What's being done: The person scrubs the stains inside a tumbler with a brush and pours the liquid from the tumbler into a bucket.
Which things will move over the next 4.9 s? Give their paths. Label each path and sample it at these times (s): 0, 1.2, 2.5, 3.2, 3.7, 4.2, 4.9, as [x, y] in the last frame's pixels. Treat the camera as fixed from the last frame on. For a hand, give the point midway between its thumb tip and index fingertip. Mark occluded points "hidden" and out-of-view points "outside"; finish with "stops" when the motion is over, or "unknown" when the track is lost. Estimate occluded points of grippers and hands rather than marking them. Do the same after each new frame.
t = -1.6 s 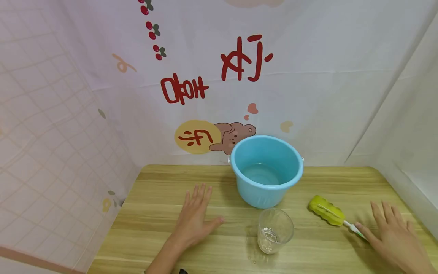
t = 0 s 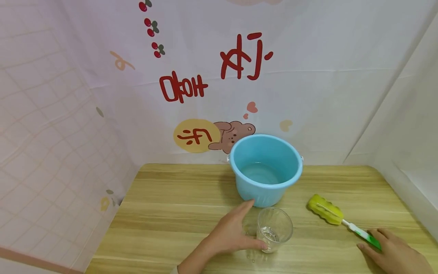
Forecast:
yellow sponge brush with green and white handle: [350, 225] [350, 224] [357, 219] [366, 211] [367, 205] [367, 198] [356, 200]
left hand: [261, 221] [275, 232] stops
right hand: [368, 243] [370, 244] [378, 236] [387, 228] unknown

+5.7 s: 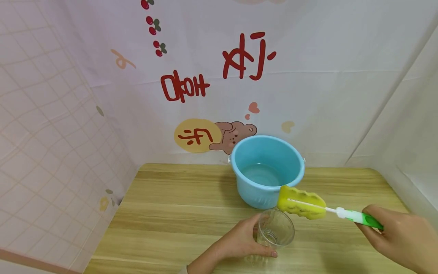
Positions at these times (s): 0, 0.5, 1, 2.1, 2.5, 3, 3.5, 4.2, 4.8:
yellow sponge brush with green and white handle: [340, 212] [331, 215] [323, 216] [317, 211] [312, 212] [302, 210] [293, 215] [280, 220] [278, 219]
right hand: [370, 227] [360, 226] [360, 222] [354, 209] [345, 205] [332, 200] [318, 205] [299, 212] [295, 209]

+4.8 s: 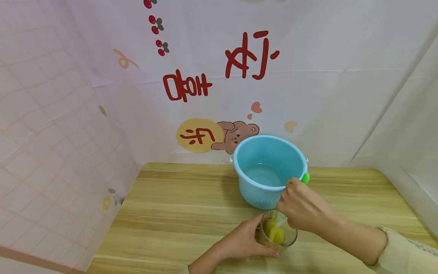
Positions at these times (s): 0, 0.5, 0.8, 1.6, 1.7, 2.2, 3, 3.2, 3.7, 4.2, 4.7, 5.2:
yellow sponge brush with green and white handle: [281, 219] [286, 222] [284, 227] [276, 223] [276, 220] [282, 219] [283, 227] [277, 229] [276, 223] [280, 219] [287, 221] [286, 227]
right hand: [298, 210] [307, 212] [308, 215] [289, 210] [290, 208] [300, 204] [312, 207] [305, 210] [294, 206] [298, 204] [309, 209] [309, 216]

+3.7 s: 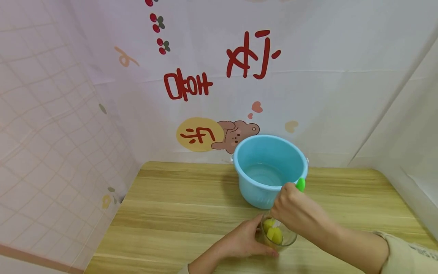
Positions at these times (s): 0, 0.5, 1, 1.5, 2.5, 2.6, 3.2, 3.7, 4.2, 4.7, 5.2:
yellow sponge brush with green and white handle: [276, 223] [281, 219] [288, 221] [287, 226] [278, 217] [280, 215] [290, 213] [295, 218] [288, 222] [284, 212] [287, 206]
right hand: [295, 206] [298, 203] [309, 209] [310, 216] [294, 199] [295, 197] [313, 197] [322, 204] [315, 202] [304, 190] [308, 188]

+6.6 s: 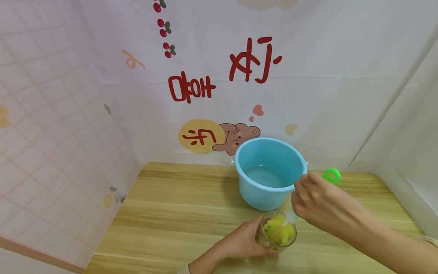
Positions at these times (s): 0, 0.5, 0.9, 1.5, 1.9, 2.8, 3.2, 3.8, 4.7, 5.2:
yellow sponge brush with green and white handle: [292, 216] [288, 206] [296, 201] [311, 212] [305, 215] [305, 201] [322, 203] [332, 215] [342, 229] [349, 232]
right hand: [319, 194] [312, 185] [324, 185] [347, 197] [340, 197] [341, 187] [362, 196] [370, 216] [372, 242] [374, 240]

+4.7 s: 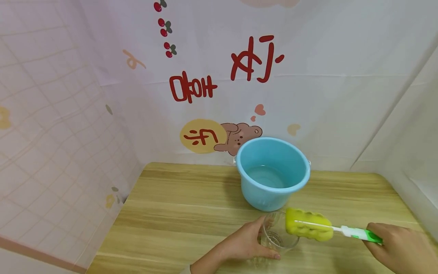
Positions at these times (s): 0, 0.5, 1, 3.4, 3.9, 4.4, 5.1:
yellow sponge brush with green and white handle: [346, 231] [353, 234] [358, 232] hidden [352, 230] stops

